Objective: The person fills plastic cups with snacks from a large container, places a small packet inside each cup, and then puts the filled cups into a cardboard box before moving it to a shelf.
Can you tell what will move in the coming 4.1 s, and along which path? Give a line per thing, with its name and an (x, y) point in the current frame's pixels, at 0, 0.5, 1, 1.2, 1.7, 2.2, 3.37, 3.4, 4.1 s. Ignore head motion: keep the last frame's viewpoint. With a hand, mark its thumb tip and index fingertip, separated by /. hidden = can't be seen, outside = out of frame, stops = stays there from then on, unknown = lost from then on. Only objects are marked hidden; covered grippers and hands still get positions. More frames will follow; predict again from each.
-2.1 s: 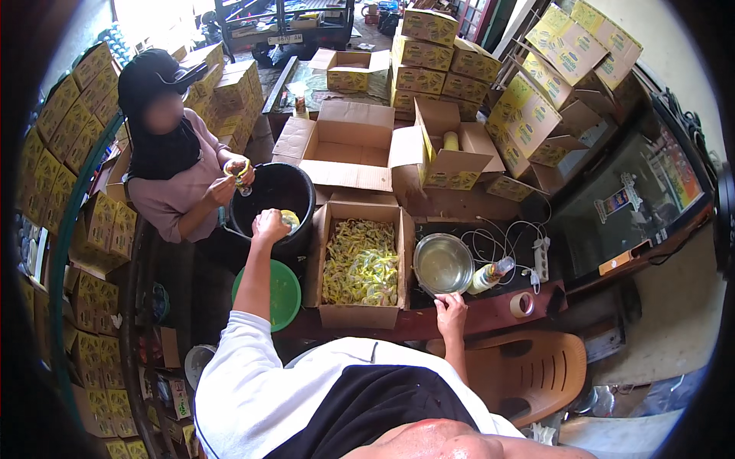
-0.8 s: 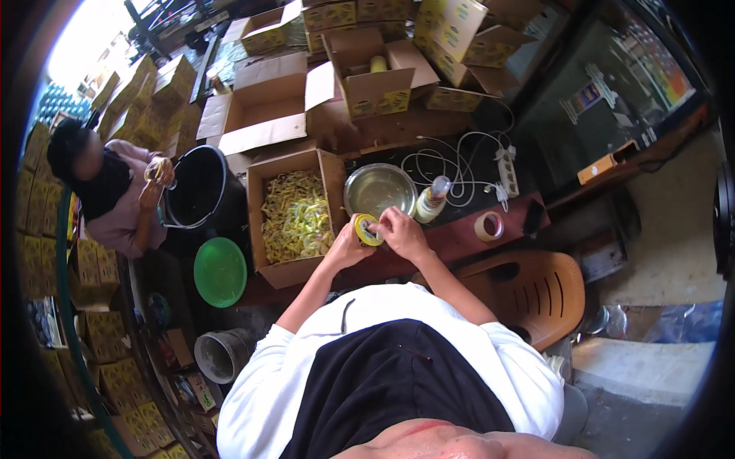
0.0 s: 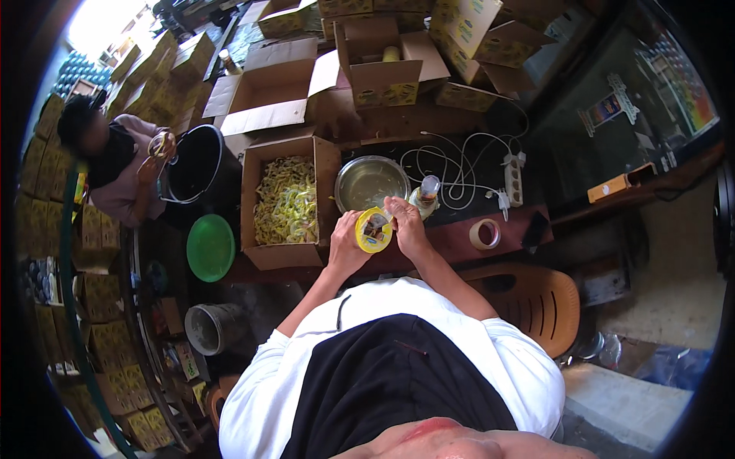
clear plastic cup with yellow rim: (373, 229) (363, 238) (354, 223) (351, 212) (352, 230) (362, 225) (368, 231) (367, 230) (285, 210)
left hand: (381, 241)/(372, 216) (378, 259)/(371, 224) (367, 236)/(356, 217) (363, 223)/(350, 206) (364, 247)/(362, 224) (369, 229)/(360, 212) (373, 244)/(362, 225) (373, 243)/(361, 224) (298, 221)/(283, 205)
right hand: (388, 202)/(380, 208) (352, 211)/(361, 211) (367, 171)/(359, 172) (361, 188)/(362, 182) (359, 217)/(365, 217) (377, 188)/(378, 197) (368, 218)/(366, 226) (368, 217)/(366, 224) (325, 177)/(322, 175)

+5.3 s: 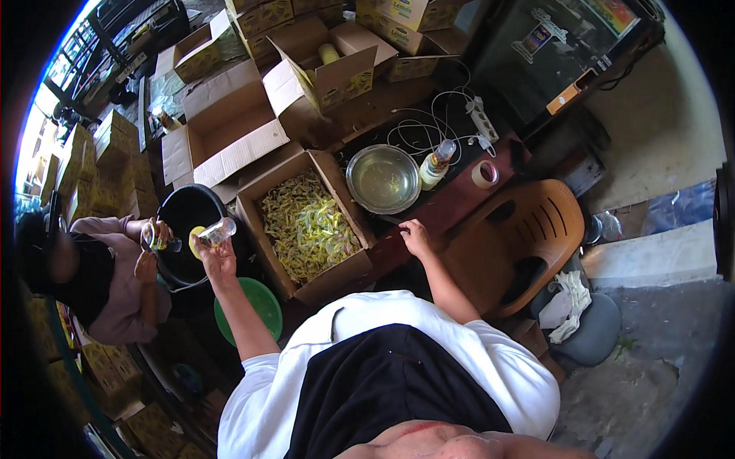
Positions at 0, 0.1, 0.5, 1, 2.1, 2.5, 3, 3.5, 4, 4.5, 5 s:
clear plastic cup with yellow rim: (214, 234) (209, 235) (205, 240) (241, 227) (292, 227) (305, 224) (312, 228) (319, 233) (307, 229) (318, 227) (316, 230)
small knife: (392, 220) (392, 220) (392, 220) (392, 220) (395, 238) (403, 218) (395, 218) (364, 224) (329, 235) (322, 234) (317, 232)
left hand: (192, 237)/(205, 227) (189, 238)/(203, 225) (189, 240)/(201, 227) (224, 217)/(232, 210) (312, 231)/(291, 217) (323, 229)/(305, 215) (329, 237)/(311, 219) (330, 242)/(309, 217) (317, 231)/(303, 210) (332, 236)/(311, 217) (326, 239)/(317, 230)
right hand: (401, 232)/(401, 225) (404, 230)/(404, 224) (409, 230)/(411, 223) (403, 228)/(408, 221) (408, 245)/(407, 235) (406, 226)/(406, 224) (406, 222)/(401, 219) (376, 229)/(373, 220) (348, 238)/(340, 234) (343, 234)/(341, 233) (343, 231)/(341, 230)

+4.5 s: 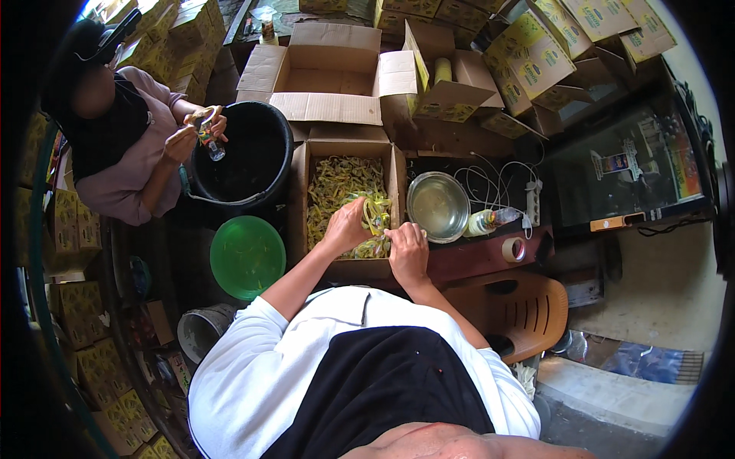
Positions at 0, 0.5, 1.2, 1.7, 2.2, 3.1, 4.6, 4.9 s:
clear plastic cup with yellow rim: (367, 217) (365, 219) (358, 220) (351, 215) stops
small knife: (380, 228) (376, 224) (375, 231) (374, 225) (372, 221) (375, 222) (406, 221) (414, 246)
left hand: (375, 232)/(366, 205) (371, 233)/(366, 219) (365, 233)/(365, 215) (359, 228)/(355, 208) (361, 224)/(361, 205) (362, 231)/(363, 203) (359, 224)/(351, 197) (362, 231)/(352, 200)
right hand: (391, 238)/(390, 235) (392, 235)/(392, 233) (386, 237)/(388, 238) (388, 235)/(387, 232) (385, 229)/(382, 225) (385, 232)/(387, 230) (409, 228)/(411, 225) (416, 253)/(416, 249)

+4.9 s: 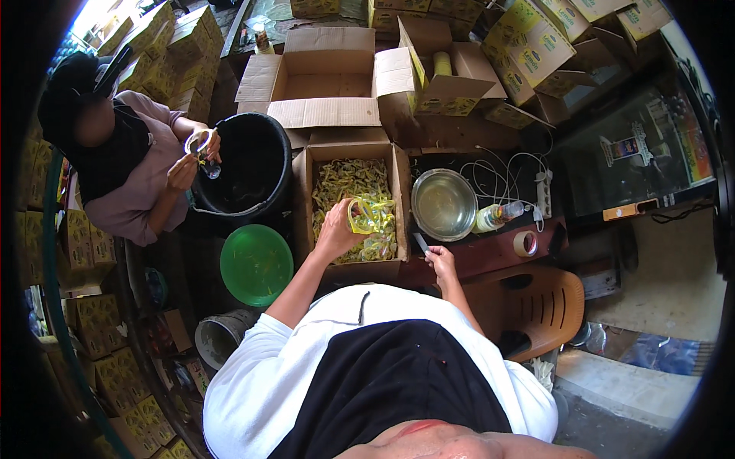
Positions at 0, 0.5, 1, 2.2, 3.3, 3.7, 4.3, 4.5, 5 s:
clear plastic cup with yellow rim: (358, 217) (372, 231) (375, 241) (367, 231) (377, 231) (377, 236) (382, 237) (385, 242) (377, 253)
left hand: (366, 233)/(355, 203) (371, 243)/(368, 218) (375, 258)/(372, 232) (368, 247)/(366, 215) (382, 245)/(377, 224) (389, 248)/(386, 234) (388, 258)/(387, 236) (387, 239)/(386, 227) (376, 245)/(380, 240)
right hand: (425, 252)/(426, 248) (386, 234)/(397, 232) (382, 228)/(378, 228) (377, 235)/(381, 227) (387, 224)/(387, 229) (396, 227)/(397, 233) (397, 233)/(401, 239) (398, 231)/(404, 238) (383, 245)/(394, 245)

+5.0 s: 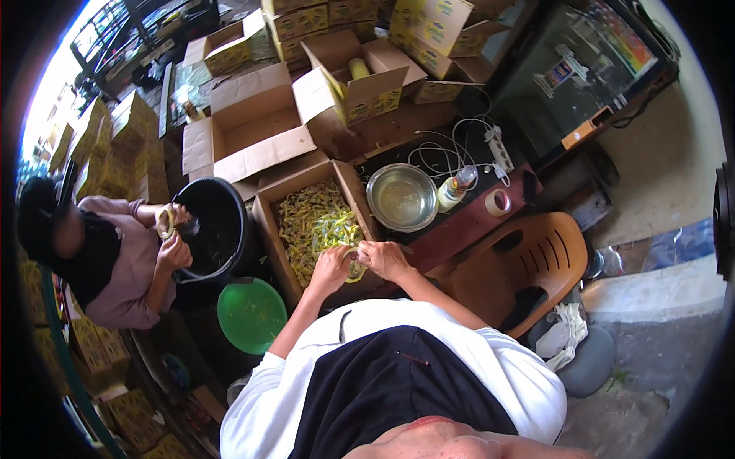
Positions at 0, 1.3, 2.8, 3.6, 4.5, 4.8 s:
clear plastic cup with yellow rim: (353, 264) (303, 246) (346, 219) (335, 251) (371, 250) (379, 240)
small knife: (401, 246) (401, 246) (401, 246) (401, 246) (400, 247) (424, 231)
left hand: (349, 257)/(351, 251) (293, 235)/(305, 235) (328, 235)/(324, 201) (345, 253)/(331, 237) (389, 251)/(365, 235) (400, 239)/(356, 211)
right hand: (355, 255)/(366, 251) (393, 209)/(398, 196) (350, 245)/(354, 232) (405, 251)/(410, 242) (397, 257)/(396, 251) (416, 236)/(415, 235)

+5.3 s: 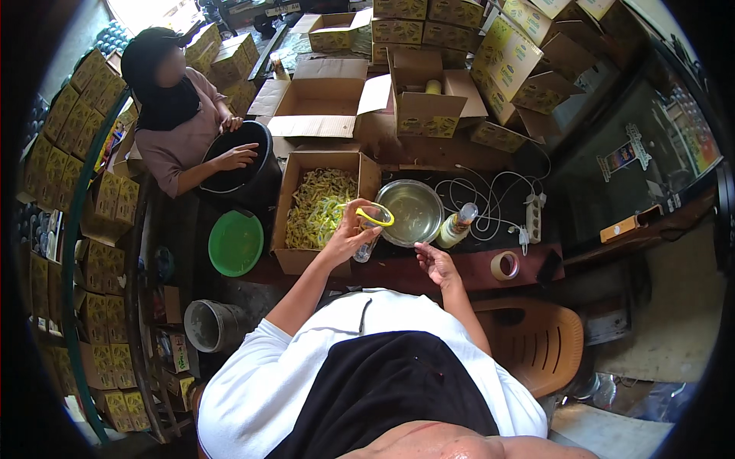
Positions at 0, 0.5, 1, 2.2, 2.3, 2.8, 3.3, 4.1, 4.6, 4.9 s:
clear plastic cup with yellow rim: (370, 227) (391, 247) (399, 248) (350, 243) (348, 243) (343, 230) (342, 228) (330, 236) (336, 240) (338, 236)
small knife: (418, 244) (421, 241) (421, 237) (353, 227) (352, 224) (346, 212) (347, 213) hidden hidden hidden
left hand: (377, 230)/(370, 202) (383, 239)/(379, 234) (399, 240)/(399, 237) (341, 228)/(340, 226) (339, 229)/(338, 226) (334, 224)/(332, 221) (334, 216)/(335, 214) (323, 228)/(328, 223) (334, 233)/(332, 228) (339, 227)/(338, 225)
right hand: (423, 246)/(418, 244) (425, 253)/(424, 245) (424, 246)/(427, 243) (356, 231)/(356, 225) (354, 225)/(355, 220) (353, 223)/(352, 218) (353, 220)/(353, 214) (341, 227)/(342, 224) (342, 233)/(344, 228) (348, 233)/(349, 228)

